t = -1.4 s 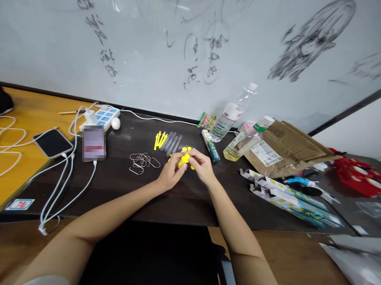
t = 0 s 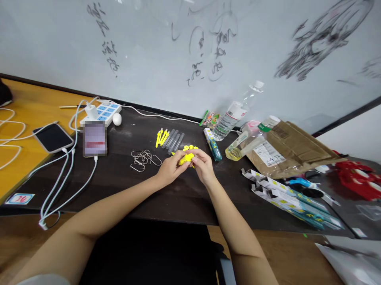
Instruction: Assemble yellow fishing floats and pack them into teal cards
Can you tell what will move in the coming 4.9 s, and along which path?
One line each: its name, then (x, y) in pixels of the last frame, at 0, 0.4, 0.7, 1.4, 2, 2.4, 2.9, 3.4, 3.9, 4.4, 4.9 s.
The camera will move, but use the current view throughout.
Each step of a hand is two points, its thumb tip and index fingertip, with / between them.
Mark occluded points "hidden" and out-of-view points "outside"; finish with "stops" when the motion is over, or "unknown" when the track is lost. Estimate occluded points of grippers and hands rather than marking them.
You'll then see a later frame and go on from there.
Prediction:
left hand: (189, 163)/(188, 157) (188, 164)/(188, 157) (189, 165)/(189, 158) (188, 165)/(189, 158) (188, 167)/(189, 161) (188, 167)/(188, 160) (188, 167)/(189, 160) (188, 168)/(189, 161) (190, 168)/(189, 162) (188, 166)/(185, 162) (188, 166)/(183, 164)
right hand: (191, 158)/(187, 153) (189, 158)/(189, 156) (192, 158)/(190, 155) (191, 162)/(187, 156) (189, 163)/(195, 160) (190, 165)/(189, 160) (190, 163)/(190, 152) (189, 166)/(187, 161) (187, 161)/(197, 161) (189, 163)/(186, 156) (187, 162)/(188, 156)

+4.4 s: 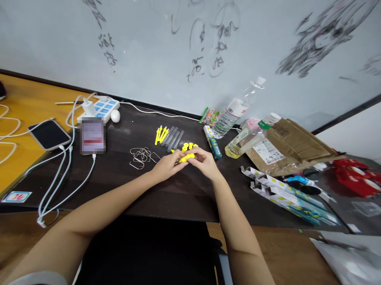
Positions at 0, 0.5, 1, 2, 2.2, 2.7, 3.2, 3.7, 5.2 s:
yellow float with clear tube body: (181, 161) (180, 160) (179, 161) (169, 164) (151, 147) (148, 152) (157, 166) (158, 172) (161, 170)
yellow plastic end cap: (190, 157) (188, 156) (187, 156) (182, 147) (157, 126) (153, 132) (169, 148) (174, 156) (176, 153)
left hand: (187, 164)/(185, 160) (187, 163)/(183, 162) (187, 162)/(182, 162) (180, 150)/(177, 151) (156, 130)/(157, 134) (152, 135)/(153, 136) (169, 151)/(168, 151) (174, 159)/(172, 160) (177, 153)/(173, 158)
right hand: (189, 160)/(186, 154) (187, 159)/(188, 154) (187, 158)/(187, 154) (188, 153)/(183, 148) (174, 162)/(172, 159) (154, 160)/(154, 158) (179, 157)/(179, 157) (179, 156)/(178, 157) (176, 157)/(180, 160)

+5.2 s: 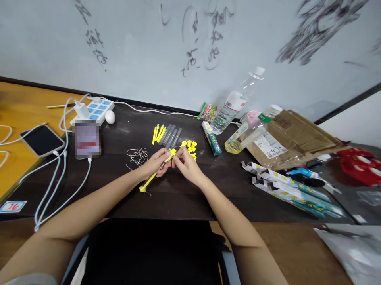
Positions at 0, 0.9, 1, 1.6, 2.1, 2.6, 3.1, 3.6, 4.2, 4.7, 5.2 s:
left hand: (174, 152)/(170, 158) (171, 153)/(166, 165) (170, 154)/(166, 165) (171, 158)/(169, 164) (169, 158)/(173, 161) (168, 155)/(160, 164) (170, 154)/(175, 161) (172, 155)/(176, 154) stops

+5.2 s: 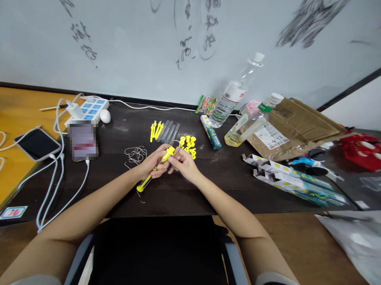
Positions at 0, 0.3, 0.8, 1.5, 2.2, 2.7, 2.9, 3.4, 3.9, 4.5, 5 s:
yellow float with clear tube body: (155, 169) (155, 169) (159, 167) (158, 165) (157, 168) (159, 168) (159, 167) (159, 165) (161, 168) (164, 162) (164, 162)
bent metal wire loop: (176, 144) (175, 145) (176, 144) (177, 146) (177, 143) (174, 142) (173, 143) (176, 140) (182, 146) stops
left hand: (168, 151)/(172, 152) (168, 150)/(171, 152) (171, 151)/(174, 151) (172, 152)/(176, 150) (172, 150)/(173, 155) (173, 151)/(172, 155) (174, 152)/(173, 156) (170, 152)/(170, 156) (174, 159)/(173, 153) stops
right hand: (168, 159)/(172, 159) (170, 158)/(172, 160) (172, 155)/(172, 158) (173, 157)/(174, 160) (172, 156)/(175, 162) (171, 155)/(175, 161) (173, 156)/(177, 162) (174, 153)/(175, 159) (176, 153)/(173, 147) (176, 153)/(176, 152) (177, 151)/(174, 149)

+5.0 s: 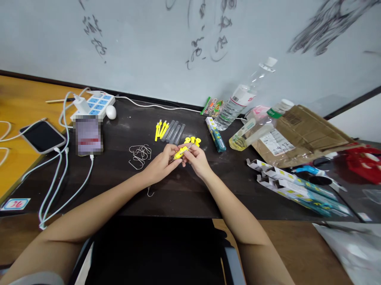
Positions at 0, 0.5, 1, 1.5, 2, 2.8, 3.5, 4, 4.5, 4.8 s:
yellow float with clear tube body: (170, 162) (169, 161) (167, 166) (168, 173) (168, 172) (170, 170) (171, 170) (170, 159) stops
left hand: (180, 161)/(180, 153) (180, 160)/(176, 152) (181, 156)/(177, 154) (180, 153)/(186, 162) (181, 153)/(186, 162) (180, 157)/(184, 159) (184, 160)/(183, 157) (178, 159)/(174, 153) (177, 160)/(176, 153) (178, 160)/(178, 153)
right hand: (184, 151)/(180, 150) (191, 150)/(181, 146) (189, 147)/(182, 146) (185, 149)/(177, 151) (185, 153)/(179, 154) (192, 146)/(181, 148) (192, 145)/(182, 149) (186, 149)/(180, 147) stops

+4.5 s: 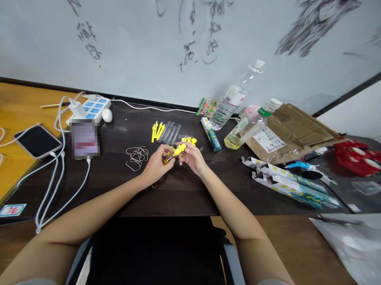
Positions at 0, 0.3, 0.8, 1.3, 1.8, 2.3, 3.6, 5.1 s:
yellow float with clear tube body: (168, 159) (169, 159) (174, 163) (182, 159) (183, 157) (182, 157) (191, 150) (190, 152)
yellow plastic end cap: (182, 147) (182, 147) (185, 145) (195, 142) (193, 138) (189, 136) (206, 134) (199, 136)
bent metal wire loop: (188, 143) (189, 143) (192, 139) (202, 136) (199, 133) hidden hidden hidden
left hand: (173, 160)/(173, 154) (174, 161)/(175, 153) (180, 160)/(180, 155) (183, 164)/(181, 165) (182, 162)/(185, 162) (182, 161)/(187, 161) (183, 170)/(183, 157) (186, 169)/(183, 171)
right hand: (184, 150)/(177, 145) (184, 150)/(177, 145) (188, 143)/(181, 144) (201, 135)/(193, 141) (198, 135)/(185, 143) (191, 141)/(182, 148) (199, 135)/(193, 141) (197, 138)/(188, 139)

